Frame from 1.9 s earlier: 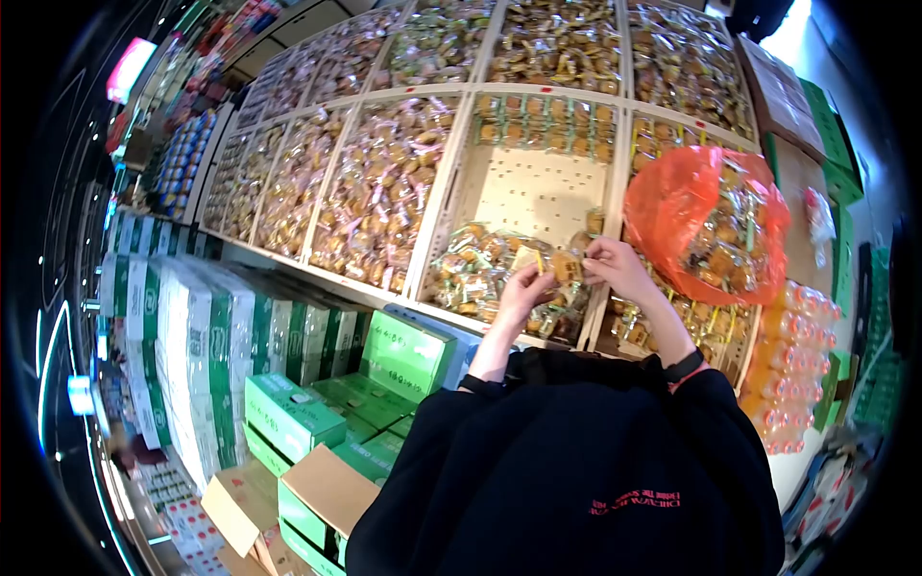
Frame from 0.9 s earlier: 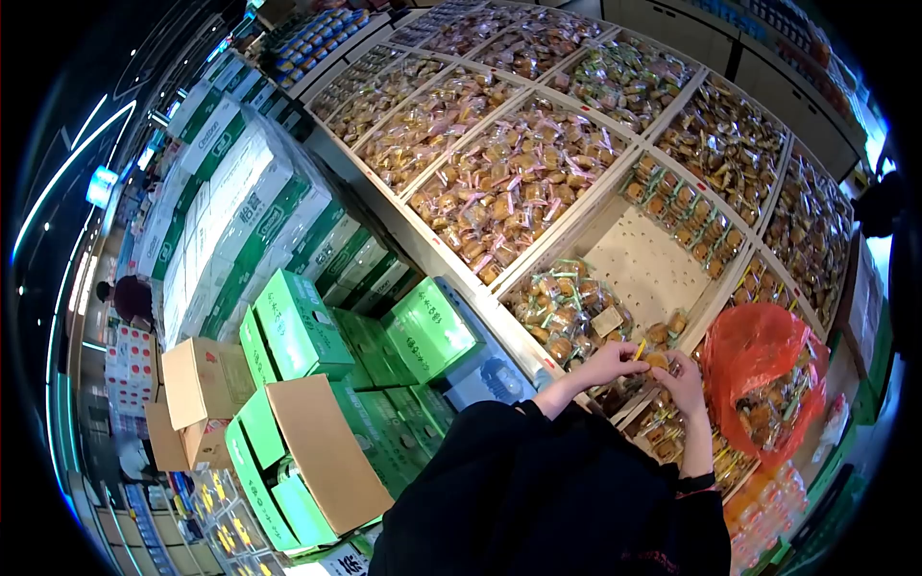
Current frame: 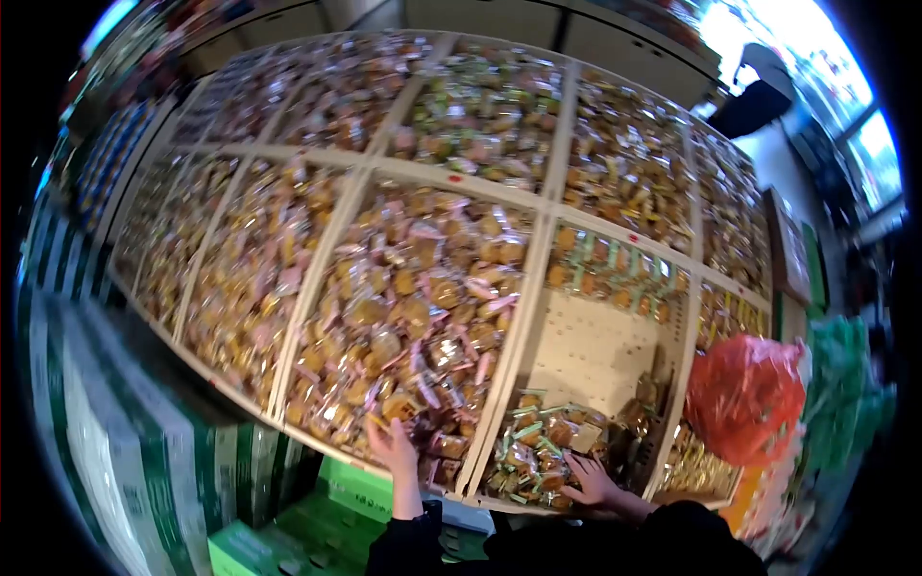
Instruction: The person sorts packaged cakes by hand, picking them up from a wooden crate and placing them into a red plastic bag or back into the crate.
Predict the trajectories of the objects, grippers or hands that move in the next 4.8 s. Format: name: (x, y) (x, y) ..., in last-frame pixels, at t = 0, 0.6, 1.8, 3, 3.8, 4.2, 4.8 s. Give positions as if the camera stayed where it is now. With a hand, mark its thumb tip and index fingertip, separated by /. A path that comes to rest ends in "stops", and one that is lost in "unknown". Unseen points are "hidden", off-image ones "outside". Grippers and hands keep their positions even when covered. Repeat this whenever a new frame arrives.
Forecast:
wrapped cake with yellow edges: (396, 412) (528, 328) hidden hidden hidden hidden hidden
wrapped cake with green edges: hidden hidden hidden (671, 501) (702, 516) (619, 567) outside
left hand: (394, 416)/(373, 404) (520, 319)/(517, 313) (532, 448)/(536, 434) (655, 511)/(659, 478) (697, 514)/(701, 501) (619, 572)/(620, 559) outside/(548, 575)
right hand: (561, 487)/(567, 451) (560, 486)/(564, 451) (564, 485)/(567, 450) (681, 485)/(666, 484) (711, 517)/(710, 503) (695, 518)/(689, 502) (687, 503)/(681, 493)

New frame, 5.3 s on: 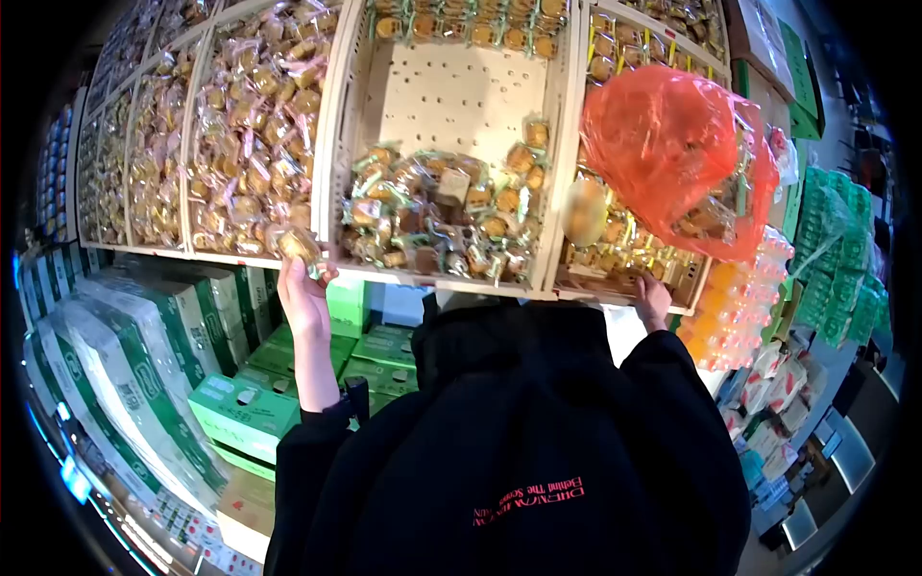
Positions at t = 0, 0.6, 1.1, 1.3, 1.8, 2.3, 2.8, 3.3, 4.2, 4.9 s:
wrapped cake with green edges: (300, 248) (349, 196) (402, 209) (430, 224) (455, 226) (416, 197) (462, 261) (610, 304) (489, 27) (461, 17)
left hand: (295, 254)/(308, 236) (338, 210)/(352, 200) (388, 225)/(396, 213) (419, 237)/(417, 221) (435, 242)/(434, 224) (398, 206)/(399, 189) (447, 266)/(439, 244) (588, 297)/(573, 265) (480, 38)/(474, 17) (454, 34)/(457, 13)
right hand: (638, 274)/(641, 278) (639, 278)/(642, 280) (638, 277)/(639, 277) (637, 275)/(638, 275) (642, 277)/(642, 276) (643, 280)/(645, 280) (636, 276)/(634, 273) (669, 274)/(662, 262) (653, 269)/(649, 262) (646, 263)/(642, 257)

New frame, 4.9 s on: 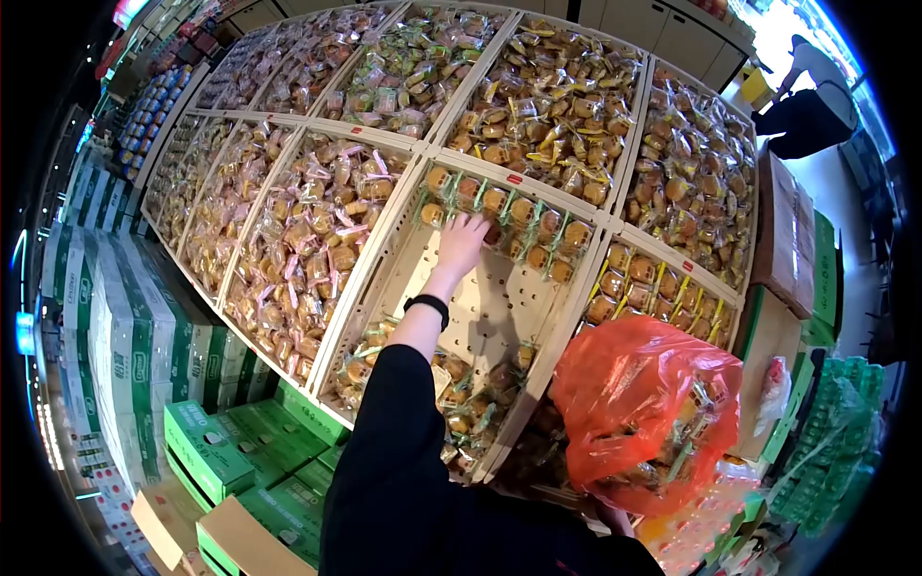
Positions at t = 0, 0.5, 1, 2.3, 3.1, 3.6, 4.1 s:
left hand: (480, 243)/(489, 222) (500, 262)/(504, 234) (489, 264)/(489, 226) (493, 246)/(496, 224) (481, 255)/(486, 226) (436, 375)/(430, 354) (450, 384)/(434, 369)
right hand: (591, 486)/(591, 479) (590, 495)/(590, 486) (578, 483)/(580, 474) (494, 401)/(491, 392) (492, 397)/(491, 392) (492, 398)/(493, 392) (495, 420)/(495, 412)

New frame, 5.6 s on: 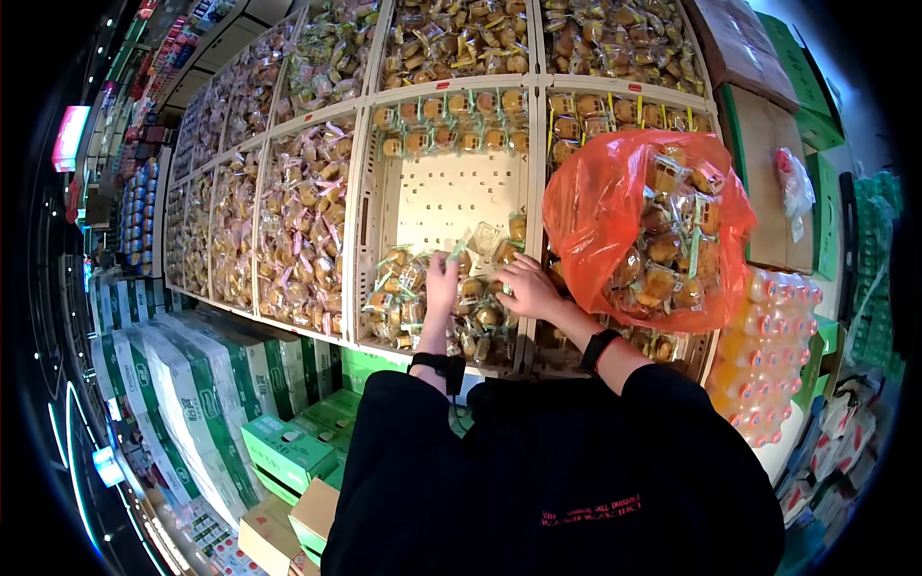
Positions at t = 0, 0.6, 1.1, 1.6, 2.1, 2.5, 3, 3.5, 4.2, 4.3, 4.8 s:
wrapped cake with green edges: (457, 262) (470, 259) (472, 160) (467, 139) stops
wrapped cake with green edges: hidden hidden hidden hidden hidden hidden (485, 244) (463, 283) (468, 278) (475, 270) (487, 193)
left hand: (453, 254)/(454, 254) (468, 263)/(467, 268) (466, 161)/(469, 169) (468, 134)/(466, 144) (513, 143)/(515, 144) (520, 193)/(516, 182) (489, 245)/(479, 241) (448, 274)/(443, 260) (451, 281)/(443, 268) (465, 283)/(453, 260) (483, 209)/(479, 180)
right hand: (498, 283)/(493, 267) (480, 259)/(482, 252) (499, 262)/(502, 261) (499, 266)/(504, 259) (498, 265)/(499, 257) (498, 267)/(503, 263) (501, 250)/(501, 248) (474, 276)/(474, 273) (489, 265)/(490, 263) (493, 261)/(495, 257) (496, 266)/(499, 266)

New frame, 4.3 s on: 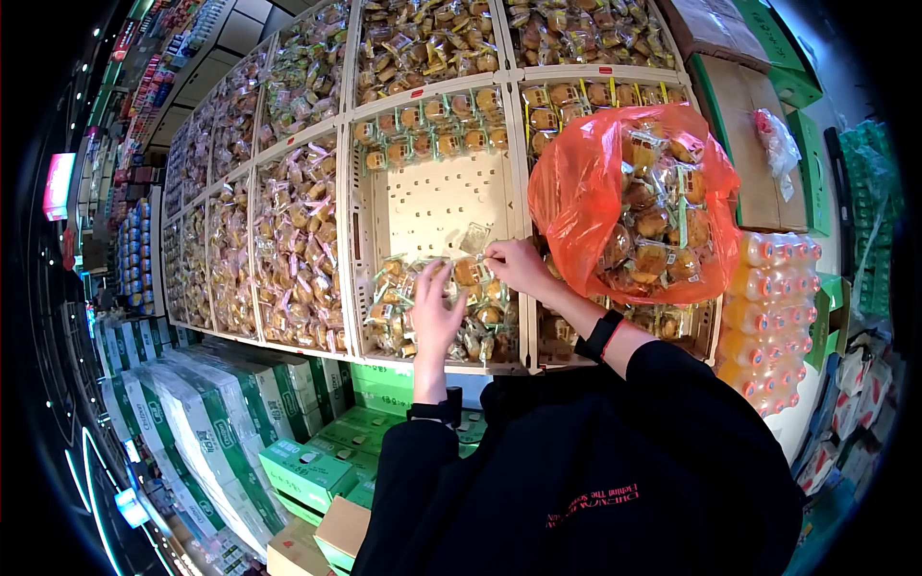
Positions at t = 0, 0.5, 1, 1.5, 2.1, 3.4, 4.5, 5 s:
wrapped cake with green edges: (467, 271) (465, 204) (469, 139) stops
wrapped cake with green edges: hidden hidden hidden hidden (468, 290) (461, 280) (452, 288) (476, 268)
left hand: (459, 285)/(444, 263) (470, 211)/(462, 182) (475, 146)/(472, 124) (472, 149)/(470, 125) (477, 298)/(450, 288) (453, 302)/(437, 277) (448, 296)/(440, 292) (470, 274)/(466, 251)
right hand: (485, 260)/(486, 256) (489, 265)/(492, 265) (492, 276)/(496, 268) (489, 273)/(494, 267) (489, 266)/(492, 265) (479, 267)/(485, 266) (466, 269)/(466, 274) (483, 248)/(486, 250)

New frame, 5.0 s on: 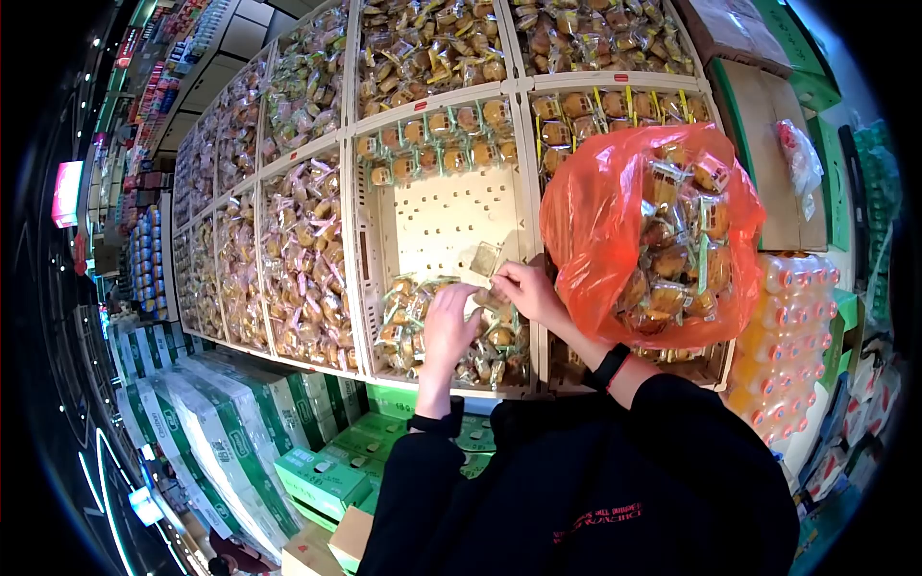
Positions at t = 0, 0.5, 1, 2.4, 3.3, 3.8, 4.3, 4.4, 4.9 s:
wrapped cake with green edges: (486, 298) (490, 282) (503, 213) (505, 149) stops
wrapped cake with green edges: hidden hidden hidden hidden hidden (502, 280) (487, 301) (479, 314) (474, 368)
left hand: (479, 304)/(474, 282) (492, 282)/(488, 259) (498, 220)/(502, 203) (501, 159)/(504, 137) (484, 192)/(472, 168) (512, 290)/(503, 268) (498, 292)/(484, 289) (485, 310)/(479, 304) (449, 366)/(463, 363)
right hand: (493, 278)/(496, 279) (501, 286)/(503, 283) (502, 290)/(507, 287) (501, 292)/(506, 288) (500, 293)/(501, 287) (502, 294)/(504, 291) (509, 300)/(506, 291) (505, 300)/(502, 291) (486, 350)/(488, 346)

